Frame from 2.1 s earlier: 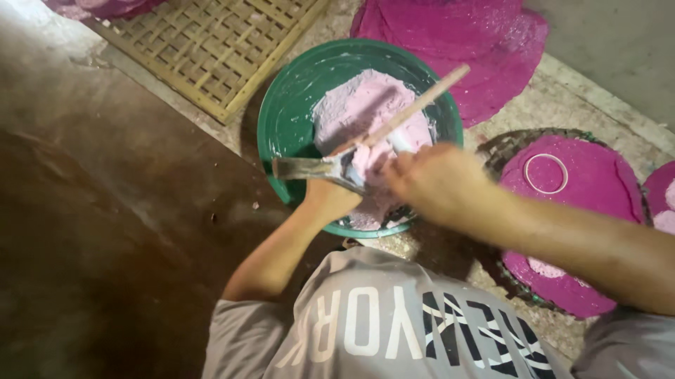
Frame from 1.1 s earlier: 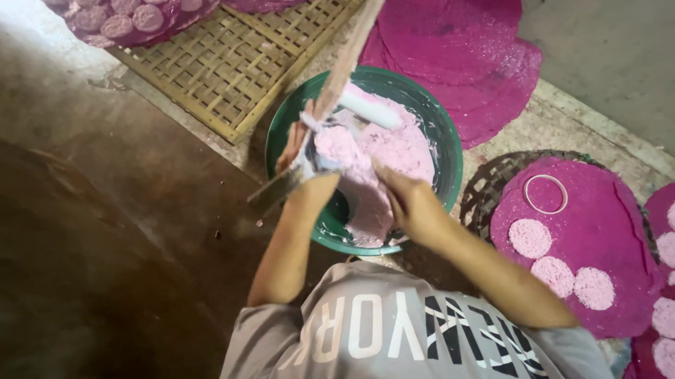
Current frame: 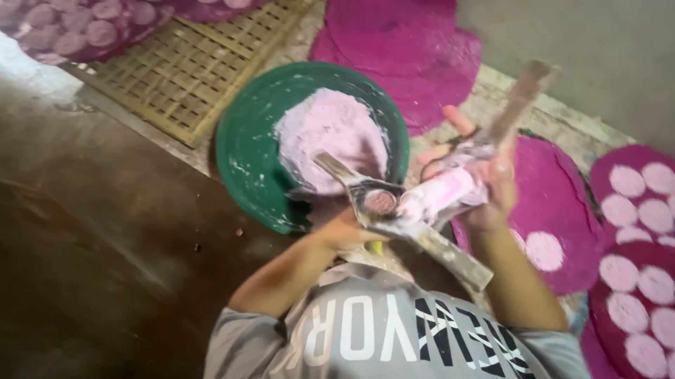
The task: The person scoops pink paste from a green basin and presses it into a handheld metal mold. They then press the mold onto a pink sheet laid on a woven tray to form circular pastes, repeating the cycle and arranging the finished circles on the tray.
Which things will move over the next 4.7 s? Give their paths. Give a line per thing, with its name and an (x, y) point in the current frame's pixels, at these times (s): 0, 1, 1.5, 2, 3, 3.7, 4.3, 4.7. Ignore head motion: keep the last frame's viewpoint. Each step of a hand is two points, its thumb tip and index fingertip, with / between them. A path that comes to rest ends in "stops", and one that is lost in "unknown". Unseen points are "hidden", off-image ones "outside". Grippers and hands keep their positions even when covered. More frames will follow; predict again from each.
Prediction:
metal press mold with brass barrel: (382, 205) (559, 258) (575, 255) (602, 265) (510, 235) (503, 220) (495, 224) (502, 218)
press handle with white plunger: (472, 168) (612, 293) (620, 291) (658, 314) (549, 235) (532, 223) (527, 229) (530, 219)
white plastic ring: hidden (511, 170) (465, 200) (479, 226) (486, 226) stops
round woven tray with pink sheet: (533, 216) (533, 216) (501, 211) (509, 216) stops
left hand: (388, 234)/(402, 216) (489, 181)/(490, 159) (435, 223)/(424, 194) (472, 254)/(482, 202) (481, 166)/(497, 162) (471, 153)/(480, 163) (465, 153)/(481, 164) (479, 143)/(490, 153)
right hand: (454, 162)/(463, 119) (557, 338)/(535, 291) (557, 327)/(550, 283) (568, 326)/(576, 287) (584, 270)/(543, 295) (554, 249)/(546, 273) (545, 248)/(528, 278) (545, 244)/(531, 267)

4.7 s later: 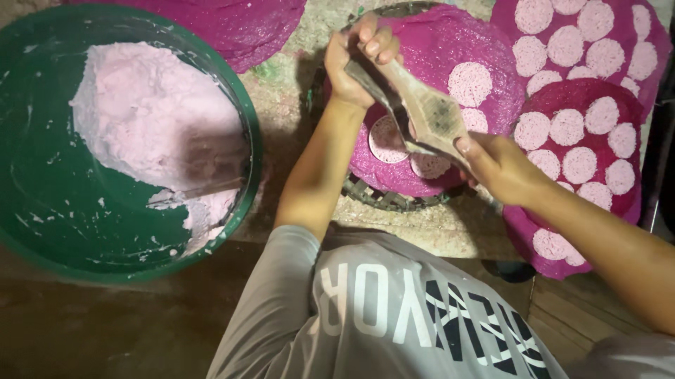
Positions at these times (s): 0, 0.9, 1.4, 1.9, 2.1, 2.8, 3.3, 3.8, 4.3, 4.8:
metal press mold with brass barrel: (403, 126) (471, 111) (502, 125) (486, 111) (417, 102) (350, 105) (351, 97) (354, 87) (361, 76) (408, 71)
press handle with white plunger: (435, 116) (510, 131) (535, 148) (522, 133) (455, 108) (380, 93) (369, 76) (377, 69) (383, 63) (439, 70)
white plastic ring: (391, 139) (393, 145) (394, 133) (367, 101) (355, 106) stops
left hand: (341, 28)/(360, 39) (379, 166)/(384, 121) (395, 158)/(371, 90) (368, 115)/(338, 62) (359, 75)/(348, 31) (277, 35)/(291, 53) (269, 10)/(280, 25) (279, 5)/(291, 19) (292, 24)/(317, 33) (342, 113)/(347, 93)
right hand: (458, 140)/(451, 160) (518, 177)/(474, 151) (531, 192)/(493, 164) (520, 179)/(483, 153) (480, 149)/(450, 156) (409, 105)/(411, 112) (397, 93)/(403, 98) (406, 80)/(412, 91) (409, 81)/(420, 100) (460, 105)/(432, 107)

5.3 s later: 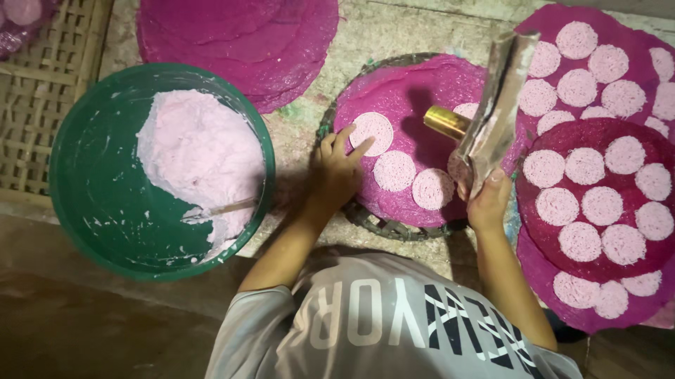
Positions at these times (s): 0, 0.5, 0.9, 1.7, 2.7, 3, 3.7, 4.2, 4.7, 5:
metal press mold with brass barrel: (466, 132) (490, 139) (496, 143) (503, 147) (527, 164) (507, 173) (318, 346) (167, 289) (103, 252) (98, 263)
press handle with white plunger: (494, 139) (518, 150) (524, 151) (528, 156) (555, 177) (535, 182) (370, 366) (233, 214) (67, 195) (56, 211)
white plastic ring: (371, 134) (377, 132) (378, 129) (375, 127) (427, 126) (443, 142) (436, 125) stops
paste-covered spatula: (224, 208) (224, 208) (224, 208) (224, 208) (224, 208) (224, 208) (224, 208) (211, 202) (199, 195) (259, 203)
left hand: (353, 164)/(368, 140) (375, 158)/(366, 92) (377, 155)/(365, 92) (375, 154)/(351, 97) (423, 156)/(426, 84) (442, 175)/(457, 104) (323, 350)/(339, 287) (205, 318)/(184, 286) (126, 223)/(102, 230) (115, 227)/(86, 234)
right hand: (500, 175)/(466, 166) (523, 183)/(490, 172) (528, 188)/(492, 181) (530, 191)/(494, 181) (553, 210)/(519, 193) (510, 214)/(509, 211) (409, 369)/(409, 338) (242, 165)/(225, 157) (235, 195)/(229, 187) (284, 197)/(290, 186)

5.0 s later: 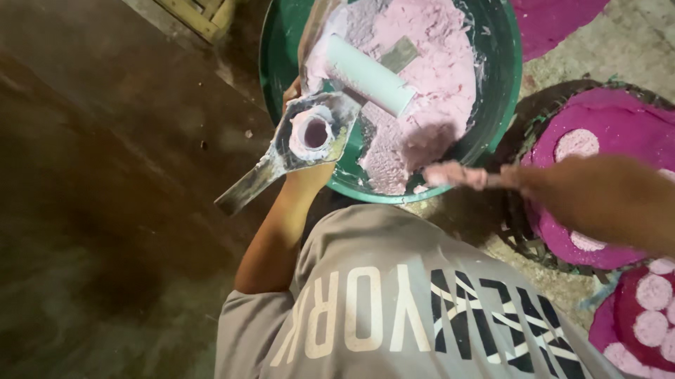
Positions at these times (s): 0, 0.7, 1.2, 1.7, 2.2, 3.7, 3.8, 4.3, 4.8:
metal press mold with brass barrel: (314, 132) (310, 131) (309, 130) (350, 134) (389, 148) (335, 95) (356, 105) (366, 78) (384, 117)
press handle with white plunger: (327, 55) (320, 54) (321, 51) (387, 63) (454, 105) (363, 22) (388, 10) outside outside
paste-covered spatula: (480, 178) (419, 189) (436, 187) (475, 165) (478, 130) (468, 118) (430, 91) (422, 90) (421, 113)
left hand: (354, 109)/(335, 97) (347, 113)/(326, 92) (345, 116)/(323, 89) (367, 130)/(361, 85) (408, 150)/(415, 112) (380, 99)/(369, 65) (384, 94)/(368, 52) (389, 77)/(368, 34) (406, 130)/(420, 123)
right hand: (531, 194)/(515, 182) (475, 216)/(436, 184) (501, 208)/(457, 179) (542, 181)/(509, 159) (535, 146)/(523, 129) (545, 176)/(522, 133) (493, 154)/(481, 111) (458, 137)/(447, 97) (504, 143)/(494, 99)

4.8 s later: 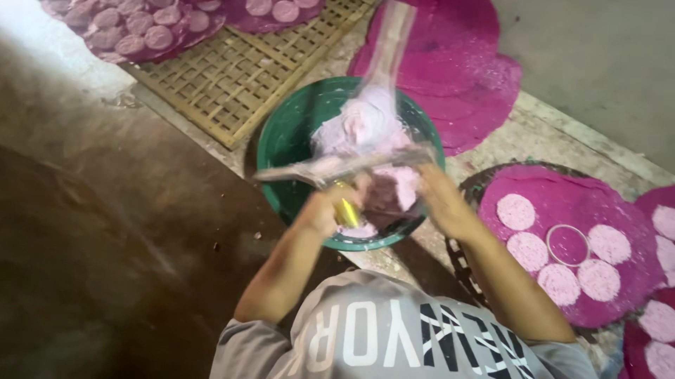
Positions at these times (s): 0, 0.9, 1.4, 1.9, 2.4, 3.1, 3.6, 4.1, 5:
metal press mold with brass barrel: (337, 181) (529, 282) (600, 276) (573, 239) (587, 231) (581, 231) (578, 229) (631, 245) outside
press handle with white plunger: (374, 100) (591, 286) (658, 286) (607, 243) (621, 239) (615, 239) (612, 240) (665, 272) outside
paste-covered spatula: (365, 179) (365, 210) stops
left hand: (354, 188)/(366, 183) (555, 302)/(558, 277) (593, 185)/(628, 185) (549, 164)/(556, 166) (563, 157)/(572, 167) (564, 161)/(573, 169) (563, 163)/(583, 172) (526, 247)/(547, 235) (543, 276)/(574, 226)
right hand: (414, 184)/(404, 157) (648, 333)/(617, 273) (669, 329)/(608, 334) (637, 270)/(604, 309) (644, 266)/(622, 298) (640, 265)/(615, 300) (639, 268)/(604, 284) outside/(626, 292) outside/(673, 352)

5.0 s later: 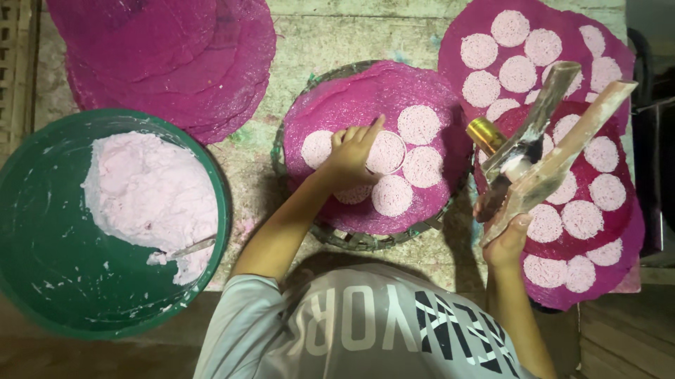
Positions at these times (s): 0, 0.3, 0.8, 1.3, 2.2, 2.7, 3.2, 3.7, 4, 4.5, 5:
metal press mold with brass barrel: (508, 156) (502, 157) (499, 154) (432, 134) (347, 123) (336, 113) (352, 101) (361, 89) (386, 75) (461, 114) (496, 138)
press handle with white plunger: (538, 179) (531, 180) (529, 181) (465, 146) (364, 103) (348, 96) (364, 84) (382, 77) (410, 67) (489, 121) (523, 147)
white plastic ring: (384, 152) (385, 151) (358, 110) (349, 115) (343, 122) (343, 122) (343, 122) (343, 122) (348, 118) (349, 120) (357, 119)
left hand: (381, 181)/(379, 115) (383, 181)/(379, 114) (360, 139)/(351, 80) (352, 140)/(350, 115) (271, 63)/(293, 76) (254, 47)/(279, 62) (275, 37)/(297, 47) (301, 50)/(336, 71) (326, 107)/(325, 89) (335, 140)/(339, 99) (360, 144)/(350, 78)
right hand: (529, 221)/(500, 185) (522, 221)/(496, 186) (523, 220)/(493, 186) (475, 190)/(444, 183) (385, 109)/(407, 138) (372, 106)/(387, 126) (388, 88)/(407, 115) (407, 90)/(413, 114) (429, 88)/(424, 108) (498, 150)/(461, 151) (526, 180)/(486, 169)

